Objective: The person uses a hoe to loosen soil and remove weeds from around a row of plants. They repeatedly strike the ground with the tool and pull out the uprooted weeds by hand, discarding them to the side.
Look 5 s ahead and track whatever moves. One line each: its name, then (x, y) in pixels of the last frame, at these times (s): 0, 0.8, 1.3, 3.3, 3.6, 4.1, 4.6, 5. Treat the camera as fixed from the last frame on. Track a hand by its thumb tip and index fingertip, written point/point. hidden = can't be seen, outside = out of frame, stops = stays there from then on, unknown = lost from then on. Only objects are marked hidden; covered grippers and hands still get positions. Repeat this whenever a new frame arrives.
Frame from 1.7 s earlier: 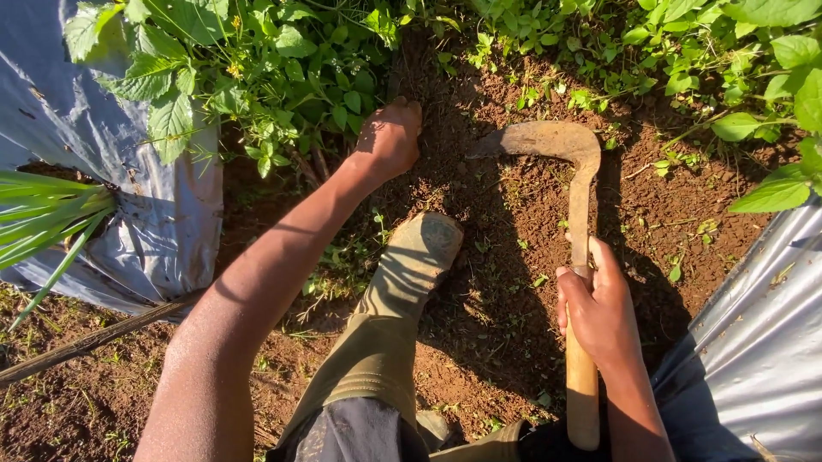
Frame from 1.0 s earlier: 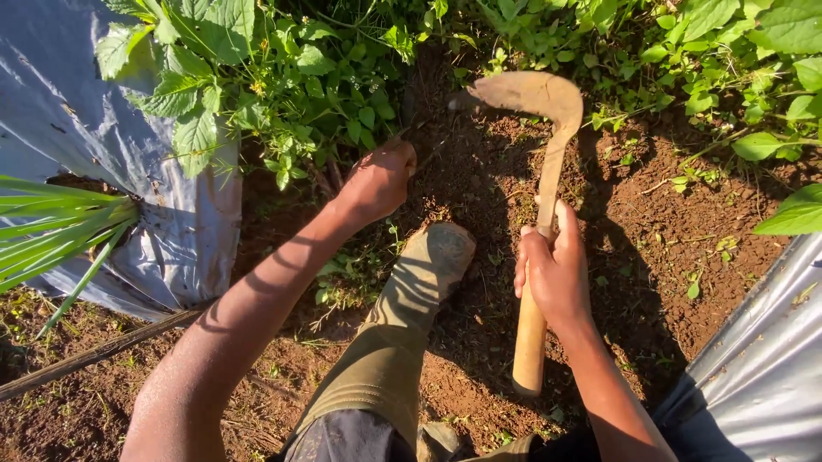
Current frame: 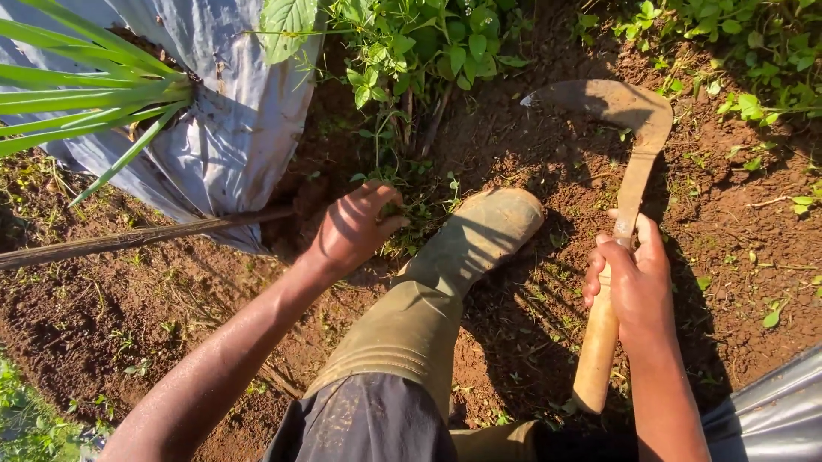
sickle-shaped hoe with wooden handle: (628, 208) (630, 211) (633, 212) (577, 159) (606, 145) (592, 102) (591, 107) (594, 122)
bunch of dark green leafy weeds: hidden hidden (443, 6) (458, 16) (462, 13) outside outside (467, 0)
left hand: (402, 214)/(398, 199) (497, 87)/(518, 71) (433, 63)/(442, 46) (424, 45)/(429, 34) (459, 60)/(468, 33) (462, 31)/(484, 0) outside/(451, 7) (427, 37)/(424, 42)
right hand: (600, 247)/(607, 224) (602, 242)/(606, 216) (605, 241)/(614, 212) (563, 174)/(568, 167) (582, 174)/(585, 161) (568, 125)/(588, 101) (566, 135)/(575, 121) (572, 147)/(581, 132)

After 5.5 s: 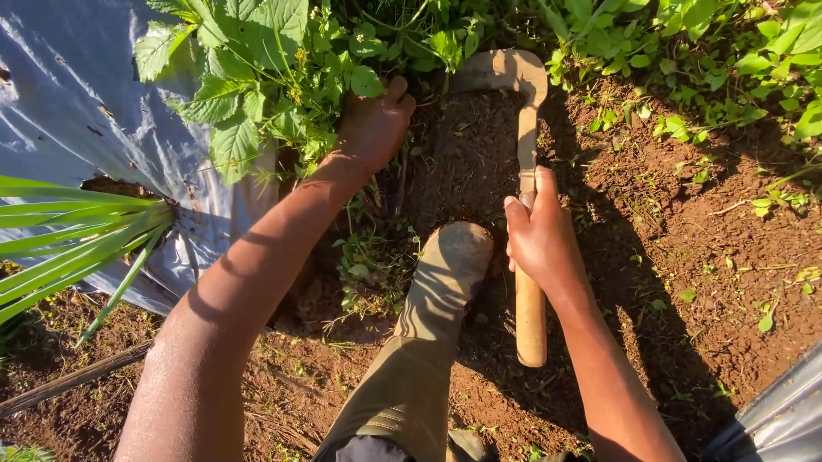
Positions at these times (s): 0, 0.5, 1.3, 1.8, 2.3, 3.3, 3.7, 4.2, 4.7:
sickle-shaped hoe with wooden handle: (527, 173) (548, 138) (555, 157) (518, 189) (575, 147) (523, 220) (557, 170) (521, 283) (523, 280)
bunch of dark green leafy weeds: (398, 77) (398, 82) (391, 89) (393, 91) (394, 90) (398, 111) (400, 124) (388, 187) (362, 214)
left hand: (395, 118)/(399, 108) (407, 121)/(400, 104) (380, 136)/(403, 118) (438, 150)/(407, 125) (394, 143)/(407, 121) (409, 147)/(409, 150) (406, 161)/(409, 165) (405, 233)/(407, 232) (420, 237)/(416, 203)
right hand: (510, 199)/(518, 178) (522, 170)/(543, 136) (529, 199)/(547, 168) (506, 216)/(522, 182) (533, 196)/(547, 174) (524, 232)/(531, 197) (535, 218)/(546, 182) (520, 295)/(526, 259) (519, 300)/(524, 261)

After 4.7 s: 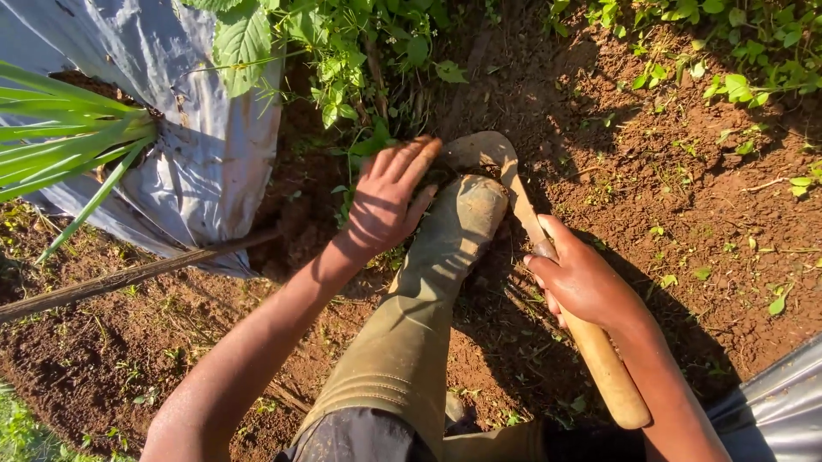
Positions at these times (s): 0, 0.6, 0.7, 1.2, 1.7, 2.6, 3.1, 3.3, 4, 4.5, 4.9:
sickle-shaped hoe with wooden handle: (539, 241) (627, 198) (638, 201) (636, 202) (633, 201) (550, 152) (534, 172) (539, 185) (609, 229) stops
bunch of dark green leafy weeds: (375, 151) (364, 184) (375, 222) (375, 222) (375, 222) (375, 222) (375, 222) (375, 222) hidden hidden hidden
sprig of bright green weeds: hidden hidden hidden (405, 60) (409, 64) (408, 60) (407, 75) (413, 104) (359, 162) (331, 224) (333, 264)
left hand: (433, 187)/(433, 148) (402, 223)/(399, 204) (392, 207)/(386, 194) (427, 108)/(416, 82) (420, 99)/(423, 75) (421, 90)/(421, 99) (419, 104)/(420, 109) (432, 134)/(431, 138) (393, 212)/(396, 200) (380, 254)/(373, 248) (410, 223)/(411, 190)
right hand: (536, 261)/(541, 222) (606, 234)/(597, 206) (621, 230)/(614, 200) (617, 233)/(613, 209) (615, 237)/(611, 209) (535, 186)/(536, 171) (520, 208)/(524, 191) (529, 225)/(530, 206) (585, 268)/(588, 241) stops

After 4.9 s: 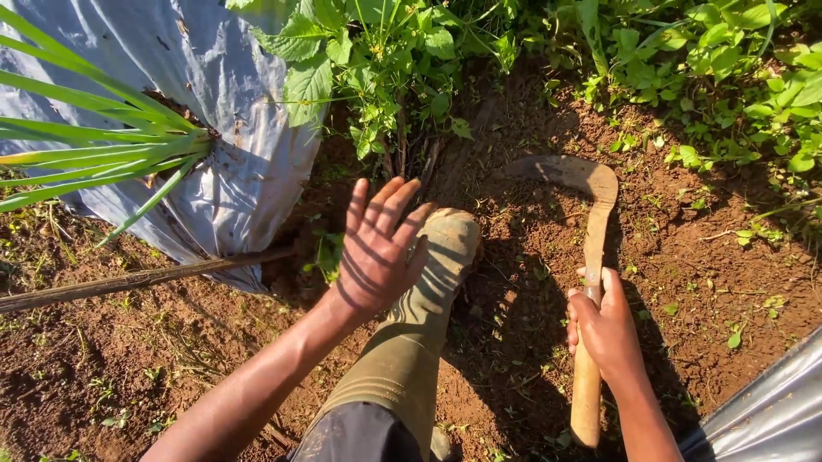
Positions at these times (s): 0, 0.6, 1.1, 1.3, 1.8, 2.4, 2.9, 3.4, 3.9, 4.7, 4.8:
sickle-shaped hoe with wooden handle: (593, 263) (591, 266) (593, 268) (595, 263) (598, 269) (595, 273) (580, 268) (580, 261) (586, 150) (481, 96) (497, 98)
handful of broad-leaved weeds: hidden hidden hidden hidden (450, 22) (450, 22) (417, 35) (413, 73) (391, 84) (384, 83) (384, 81)
left hand: (425, 239)/(429, 209) (390, 92)/(394, 47) (487, 188)/(497, 177) (519, 196)/(533, 183) (466, 49)/(415, 74) (409, 29)/outside (400, 44)/(414, 2) (426, 37)/(417, 23) (401, 41)/(397, 38) stops
right hand: (572, 293)/(575, 274) (568, 295)/(572, 275) (572, 292)/(578, 276) (573, 289)/(578, 280) (581, 290)/(588, 272) (578, 295)/(588, 274) (557, 295)/(562, 277) (555, 291)/(555, 278) (556, 197)/(557, 184) (473, 126)/(478, 129) (474, 133)/(479, 137)

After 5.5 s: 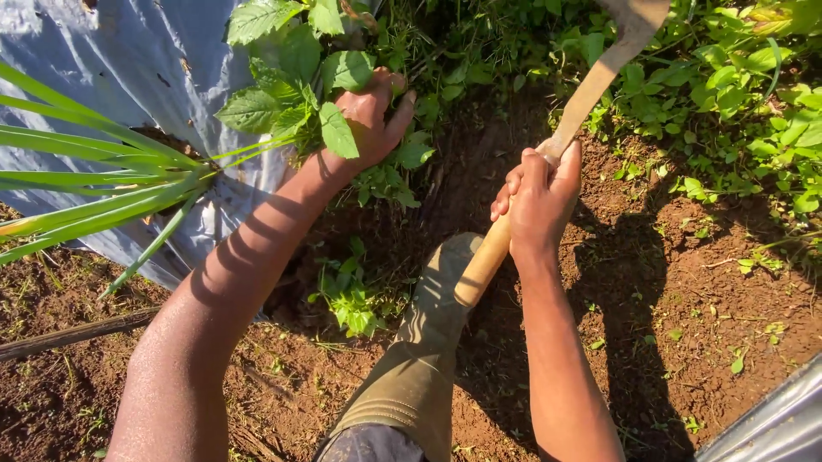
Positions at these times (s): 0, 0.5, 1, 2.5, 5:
sickle-shaped hoe with wooden handle: (574, 115) (581, 189) (596, 297) stops
handful of broad-leaved weeds: (392, 141) (423, 192) (392, 244) (367, 258) (367, 258)
left hand: (411, 97)/(402, 80) (453, 185)/(443, 179) (406, 235)/(398, 229) (435, 106)/(451, 68) (494, 76)/(510, 29)
right hand: (523, 160)/(533, 160) (552, 232)/(551, 223) (577, 339)/(574, 327) (576, 324)/(571, 316) (580, 319)/(575, 312)

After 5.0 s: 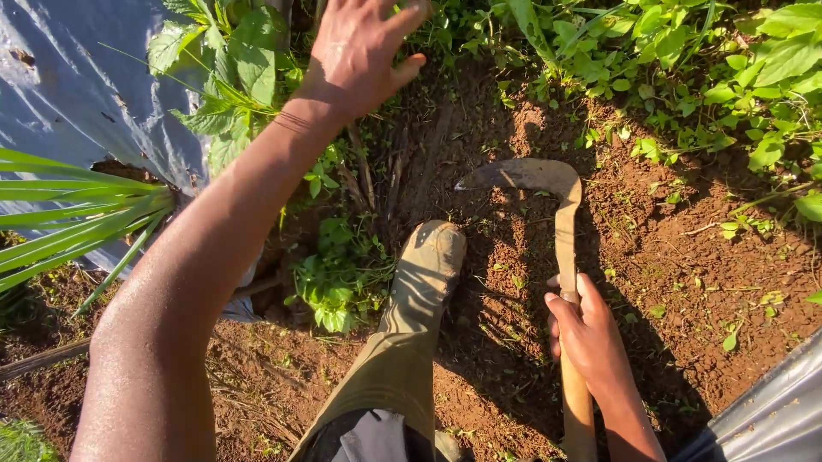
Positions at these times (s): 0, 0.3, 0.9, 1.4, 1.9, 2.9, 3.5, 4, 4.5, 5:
sickle-shaped hoe with wooden handle: (566, 269) (564, 273) (537, 227) (459, 179) (471, 194) (459, 207) (462, 238) (515, 213) (478, 152) (472, 131)
clump of grassy weeds: (353, 71) (339, 88) (330, 62) (327, 65) (324, 67) (320, 76) (318, 85) (282, 71) (264, 66) (260, 62)
left hand: (424, 55)/(426, 3) (396, 124)/(392, 99) (366, 113)/(372, 104) (367, 110)/(372, 98) (364, 114)/(374, 99) (361, 124)/(368, 113) (367, 129)/(358, 128) (352, 99)/(331, 51) (322, 74)/(320, 70) (332, 84)/(330, 80)
right hand: (549, 299)/(545, 291) (546, 301)/(542, 295) (516, 261)/(515, 250) (445, 208)/(453, 213) (454, 223)/(458, 224) (443, 226)/(475, 205) (448, 256)/(448, 258) (495, 242)/(496, 234) (454, 189)/(457, 176) (447, 161)/(454, 158)

